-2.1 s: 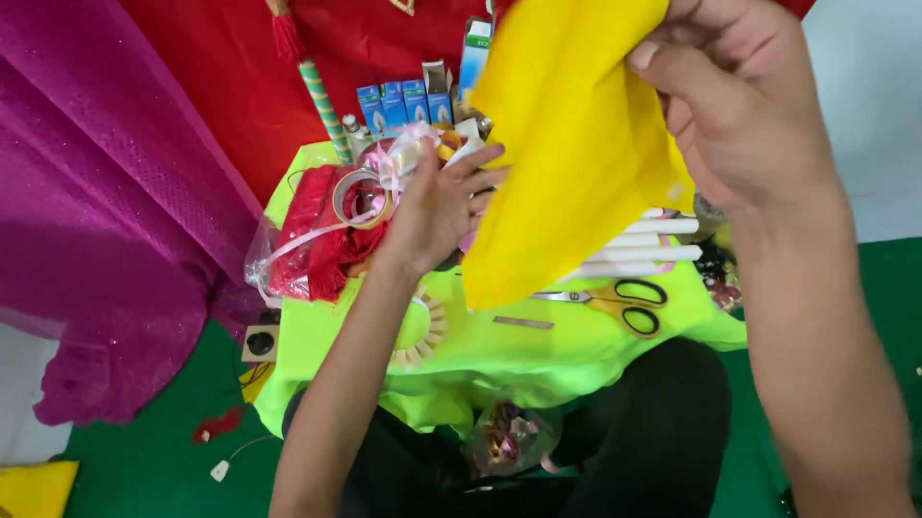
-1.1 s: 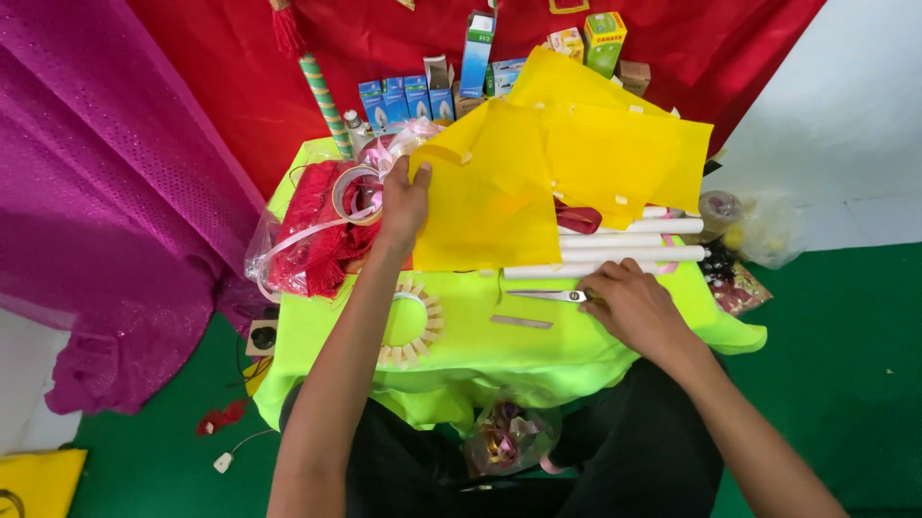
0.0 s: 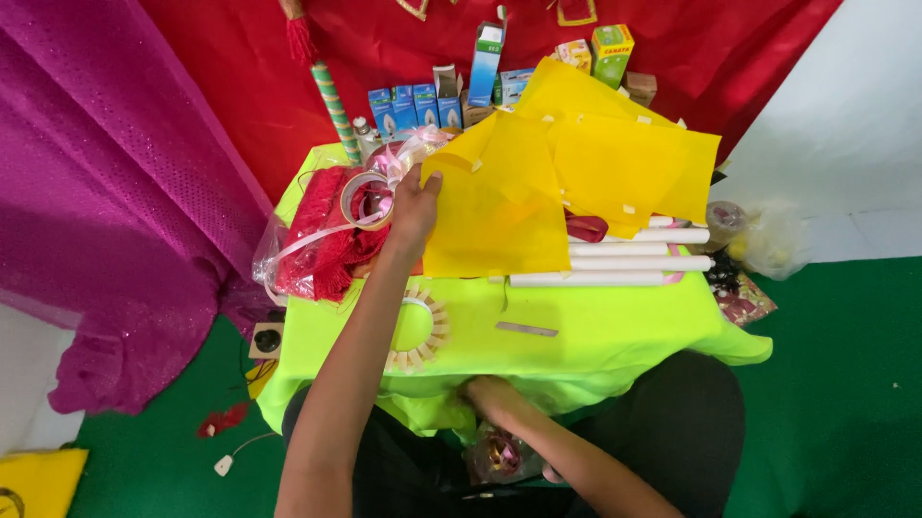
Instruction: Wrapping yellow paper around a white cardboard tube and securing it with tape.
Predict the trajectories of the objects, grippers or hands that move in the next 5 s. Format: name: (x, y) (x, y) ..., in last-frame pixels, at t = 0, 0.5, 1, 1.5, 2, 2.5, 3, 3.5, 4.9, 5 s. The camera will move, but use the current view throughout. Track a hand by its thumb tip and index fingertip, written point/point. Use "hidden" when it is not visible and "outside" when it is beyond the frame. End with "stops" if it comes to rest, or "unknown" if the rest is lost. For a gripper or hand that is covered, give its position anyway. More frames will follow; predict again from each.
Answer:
white cardboard tube: (586, 279) (586, 279) (586, 279) (586, 279) (586, 286) (657, 272) (628, 287) (633, 286) (615, 249) (605, 223)
tape roll with cut tape pieces: (412, 327) (412, 327) (412, 327) (412, 327) (412, 327) (412, 327) (412, 327) (409, 319) (335, 347) (338, 353)
left hand: (435, 176)/(434, 166) (436, 176)/(434, 165) (443, 178)/(438, 169) (444, 186)/(436, 178) (453, 188)/(438, 174) (431, 220)/(420, 195) (403, 312)/(387, 251) (402, 301)/(400, 260) (335, 322)/(332, 277) (364, 292)/(355, 256)
right hand: (463, 404)/(457, 399) (464, 402)/(466, 399) (485, 422)/(476, 412) (534, 338)/(530, 323) (603, 297)/(597, 280) (650, 312)/(647, 291) (620, 305)/(615, 291) (623, 306)/(617, 291) (603, 277)/(610, 274) (591, 250)/(608, 251)

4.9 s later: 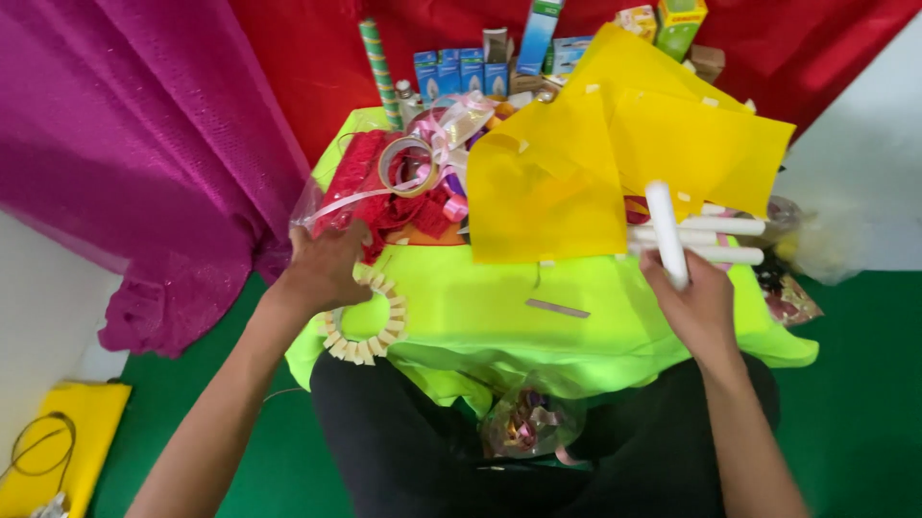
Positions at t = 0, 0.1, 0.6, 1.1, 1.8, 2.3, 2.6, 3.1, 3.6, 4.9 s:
yellow paper sheet: (547, 184) (547, 184) (553, 186) (543, 191) (537, 236) (528, 239) (526, 234) (523, 233) stops
white cardboard tube: (667, 237) (655, 208) (563, 297) (626, 268) (606, 284) (529, 310) stops
thin metal cutter blade: (558, 308) (558, 308) (556, 309) (610, 298) (658, 300) (698, 301) stops
left hand: (363, 291)/(362, 245) (393, 262)/(386, 226) (489, 212)/(461, 185) (481, 211)/(454, 190) (468, 272)/(447, 240) (458, 278)/(447, 255) (464, 278)/(448, 254) (459, 277)/(444, 253) (469, 213)/(463, 199) (496, 305)/(502, 294)
right hand: (642, 267)/(650, 265) (632, 238)/(649, 240) (569, 316)/(575, 307) (628, 307)/(628, 297) (649, 310)/(615, 291) (535, 314)/(523, 302) (529, 315)/(517, 301) stops

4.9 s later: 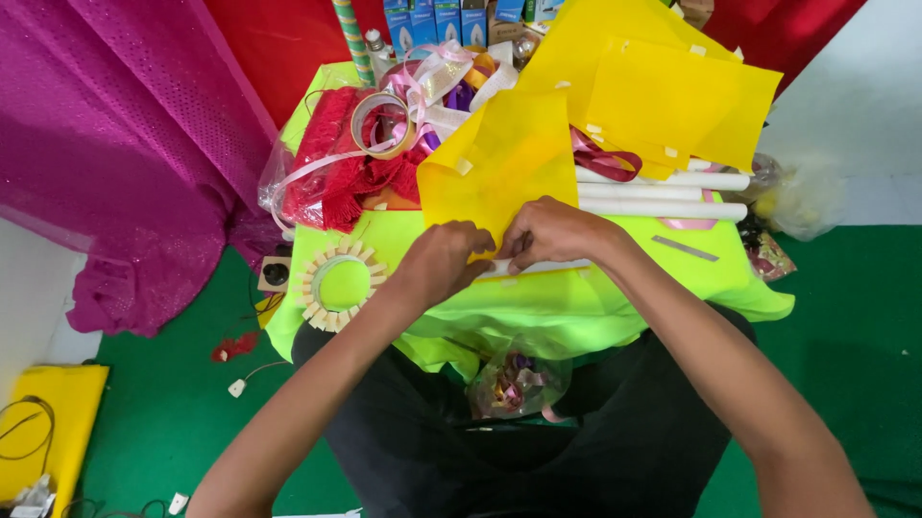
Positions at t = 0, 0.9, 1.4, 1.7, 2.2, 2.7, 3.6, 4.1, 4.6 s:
white cardboard tube: (510, 268) (511, 272) (508, 269) (506, 269) (507, 269) (507, 257) stops
left hand: (481, 263)/(486, 252) (493, 272)/(482, 280) (479, 271)/(482, 276) (479, 270)/(481, 276) (485, 270)/(482, 273) (489, 268)/(480, 255) (493, 254)/(490, 252) stops
right hand: (510, 274)/(507, 260) (529, 284)/(519, 271) (527, 276)/(522, 268) (526, 275)/(523, 268) (525, 273)/(533, 270) (530, 263)/(525, 258) (523, 248)/(525, 248) (528, 258)/(518, 234) (517, 260)/(516, 253)

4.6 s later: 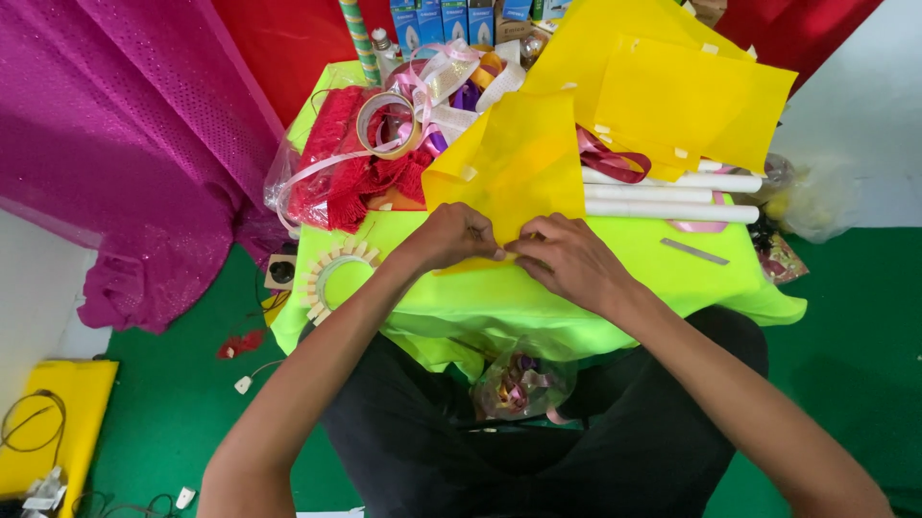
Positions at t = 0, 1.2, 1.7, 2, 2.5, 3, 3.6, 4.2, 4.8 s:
left hand: (499, 255)/(490, 255) (451, 264)/(454, 253) (450, 257)/(454, 245) (430, 262)/(435, 240) (435, 265)/(436, 258) (437, 261)/(438, 249) (426, 231)/(432, 228) (502, 273)/(501, 238) (490, 266)/(512, 252)
right hand: (520, 261)/(519, 255) (520, 255)/(508, 248) (520, 256)/(508, 248) (520, 255)/(509, 248) (519, 255)/(506, 247) (518, 255)/(506, 248) (517, 259)/(507, 250) (517, 258)/(516, 252) (604, 244)/(589, 227)

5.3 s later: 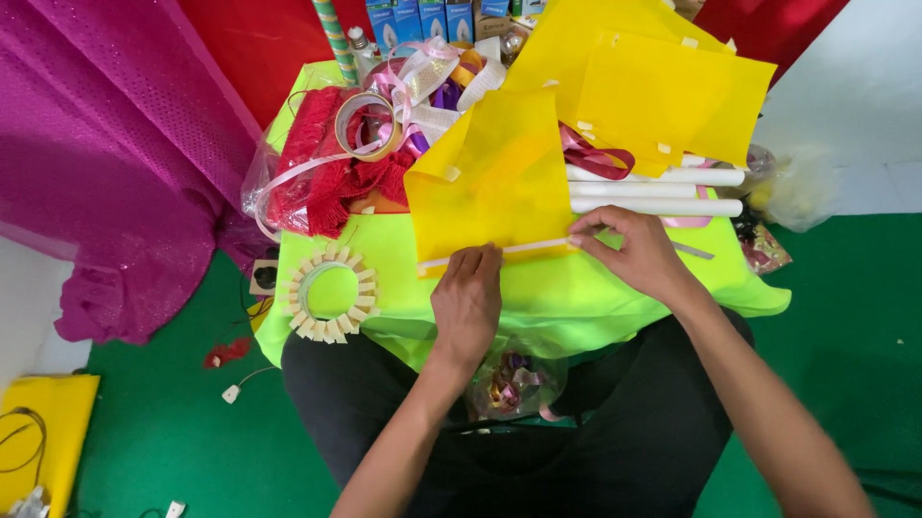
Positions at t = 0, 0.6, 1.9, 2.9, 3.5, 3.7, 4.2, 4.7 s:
yellow paper sheet: (490, 183) (488, 183) (492, 183) (501, 193) (504, 207) stops
left hand: (496, 255)/(500, 255) (497, 263)/(503, 254) (498, 265)/(497, 242) (476, 215)/(491, 213) (472, 245)/(488, 223) (469, 240)/(487, 209) (479, 212)/(479, 201) (523, 153)/(506, 115)
right hand: (577, 241)/(574, 232) (576, 241)/(575, 239) (583, 261)/(567, 231) (508, 268)/(500, 251) (513, 281)/(508, 266) (513, 271)/(510, 261) (504, 267)/(506, 257) (505, 265)/(496, 249)

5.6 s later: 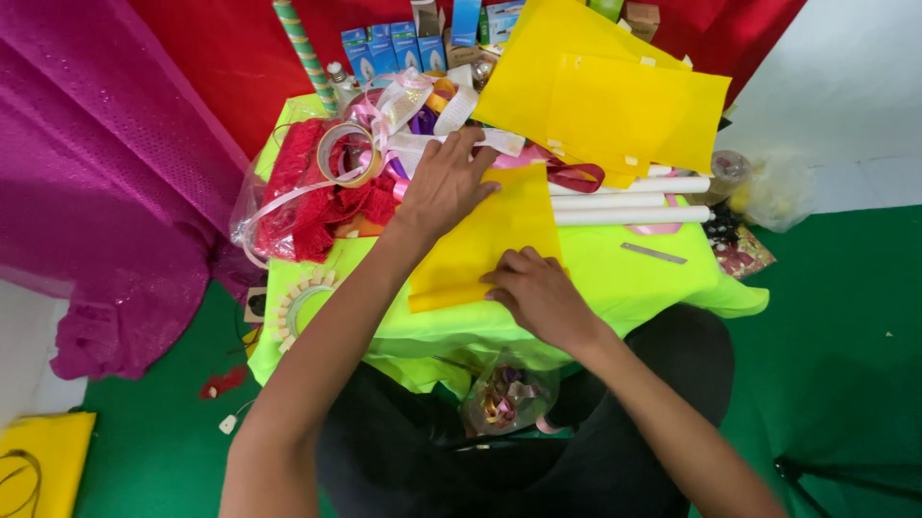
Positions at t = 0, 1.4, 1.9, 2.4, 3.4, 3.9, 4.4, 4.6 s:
yellow paper sheet: (487, 237) (484, 257) (485, 253) (496, 266) (489, 262) (492, 267) stops
left hand: (493, 183)/(490, 157) (469, 317)/(485, 296) (472, 303)/(471, 269) (433, 281)/(396, 246) (421, 270)/(402, 252) (477, 303)/(481, 278) (478, 296)/(479, 267) (478, 286)/(480, 258)
right hand: (486, 294)/(490, 289) (512, 305)/(498, 299) (517, 306)/(487, 276) (500, 302)/(494, 290) (486, 280)/(488, 261) (515, 284)/(488, 277) (518, 300)/(492, 270) (517, 291)/(492, 269)

